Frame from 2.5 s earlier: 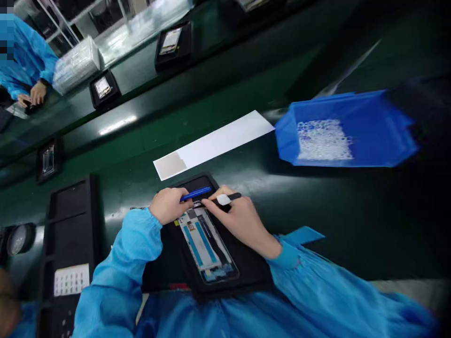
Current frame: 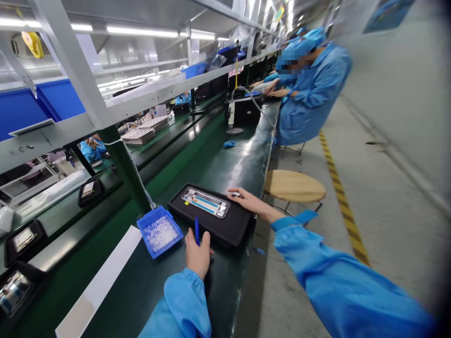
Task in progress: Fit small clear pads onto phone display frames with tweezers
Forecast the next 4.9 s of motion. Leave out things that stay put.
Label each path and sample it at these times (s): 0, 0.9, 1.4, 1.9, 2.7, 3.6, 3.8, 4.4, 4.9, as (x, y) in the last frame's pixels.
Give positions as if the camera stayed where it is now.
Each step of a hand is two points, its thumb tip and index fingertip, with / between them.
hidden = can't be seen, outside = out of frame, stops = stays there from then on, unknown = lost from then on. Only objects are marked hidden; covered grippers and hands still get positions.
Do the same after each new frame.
blue pen-shaped tool with cream tip: (197, 233) (142, 296) outside outside outside outside outside outside outside
black tweezers with white wrap: (236, 195) (251, 256) outside outside outside outside outside outside outside
black tray with phone display frame: (210, 211) (186, 269) outside outside outside stops
left hand: (206, 232)/(193, 226) (157, 297)/(140, 264) outside outside outside outside outside outside outside
right hand: (229, 195)/(226, 192) (238, 266)/(224, 230) outside outside/(116, 326) outside outside outside outside outside

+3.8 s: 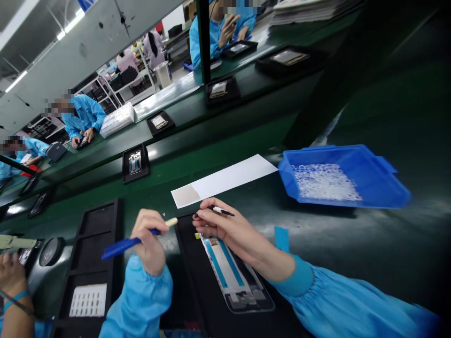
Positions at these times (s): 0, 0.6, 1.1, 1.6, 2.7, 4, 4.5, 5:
blue pen-shaped tool with cream tip: (139, 239) (158, 235) (162, 228) (168, 216) (173, 215) (190, 212) (200, 217) (187, 216)
black tweezers with white wrap: (218, 210) (223, 219) (228, 217) (230, 213) (349, 178) (236, 215) (237, 215) (237, 220)
left hand: (138, 230)/(165, 233) (155, 221)/(171, 239) (176, 223)/(176, 224) (176, 214)/(172, 215) (187, 213)/(184, 214) (205, 213)/(201, 213) (217, 217)/(215, 216) (204, 217)/(200, 218)
right hand: (197, 210)/(203, 211) (198, 227)/(201, 215) (205, 225)/(207, 215) (207, 221)/(209, 209) (339, 174)/(330, 167) (237, 218)/(222, 215) (235, 216)/(223, 215) (233, 220)/(223, 219)

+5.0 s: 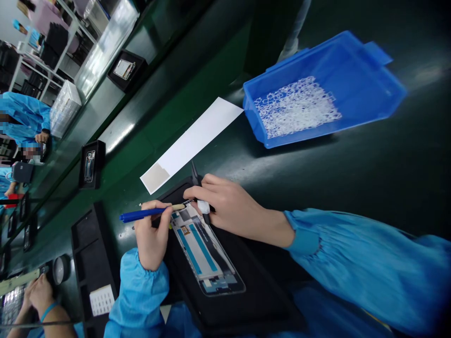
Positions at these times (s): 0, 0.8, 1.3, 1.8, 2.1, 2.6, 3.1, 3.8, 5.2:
blue pen-shaped tool with cream tip: (151, 212) (160, 232) (159, 210) (148, 222) (191, 230) (194, 223) (170, 183) (170, 182) (178, 192)
black tweezers with white wrap: (202, 196) (202, 197) (202, 197) (204, 200) (204, 200) (219, 174) (178, 152) (179, 150) (216, 196)
left hand: (168, 206)/(166, 207) (176, 217)/(175, 219) (178, 206)/(176, 207) (155, 218)/(162, 216) (175, 224)/(183, 212) (179, 225)/(186, 208) (161, 188)/(173, 176) (161, 187)/(174, 176) (182, 205)/(183, 209)
right hand: (198, 198)/(188, 201) (201, 198)/(188, 201) (201, 198)/(188, 200) (197, 201)/(185, 201) (195, 201)/(187, 202) (199, 171)/(187, 164) (164, 159)/(169, 159) (167, 155)/(174, 156) (192, 198)/(200, 207)

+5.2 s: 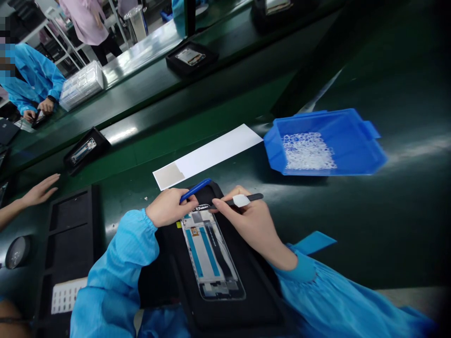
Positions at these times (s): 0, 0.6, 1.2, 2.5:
blue pen-shaped tool with cream tip: (193, 192) (200, 193) (198, 192) (111, 162)
black tweezers with white wrap: (237, 201) (240, 206) (232, 208) (230, 192)
left hand: (195, 204)/(193, 209) (196, 205)/(194, 207) (196, 205)/(194, 205) (120, 172)/(121, 171)
right hand: (213, 198)/(216, 209) (217, 201)/(224, 211) (212, 205)/(220, 213) (214, 186)/(212, 174)

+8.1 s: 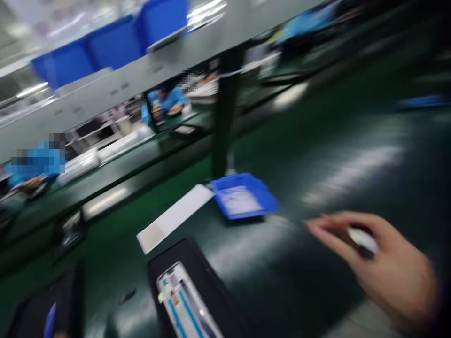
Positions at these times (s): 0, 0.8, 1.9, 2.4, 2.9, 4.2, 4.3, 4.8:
blue pen-shaped tool with cream tip: hidden (154, 298) (158, 293) (150, 280) (150, 285) (143, 262) (144, 262) (150, 271)
black tweezers with white wrap: hidden (243, 250) (216, 259) (212, 259) (219, 259) (189, 260) stops

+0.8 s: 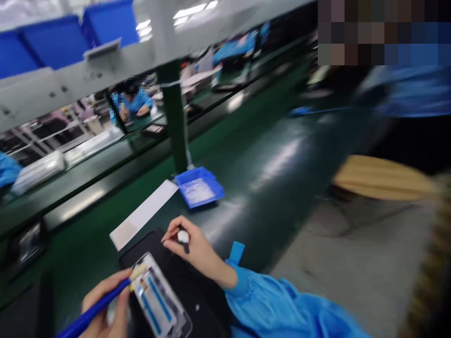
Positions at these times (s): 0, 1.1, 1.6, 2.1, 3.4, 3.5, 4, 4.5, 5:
blue pen-shaped tool with cream tip: (102, 302) (112, 297) (107, 287) (104, 291) (104, 271) (105, 271) (111, 278) (113, 276) (124, 276)
black tweezers with white wrap: (183, 238) (165, 251) (160, 252) (164, 250) (150, 257) (150, 258) stops
left hand: (130, 289)/(121, 289) (126, 283)/(122, 286) (123, 277)/(114, 277) (128, 276)/(115, 281) (115, 266)/(105, 269) (116, 266)/(106, 270) (123, 275)/(117, 271) (125, 272)/(121, 269) (130, 271)/(133, 264)
right hand: (163, 246)/(170, 236) (147, 263)/(152, 252) (146, 275)/(149, 251) (147, 264)/(152, 246) (148, 261)/(138, 258) stops

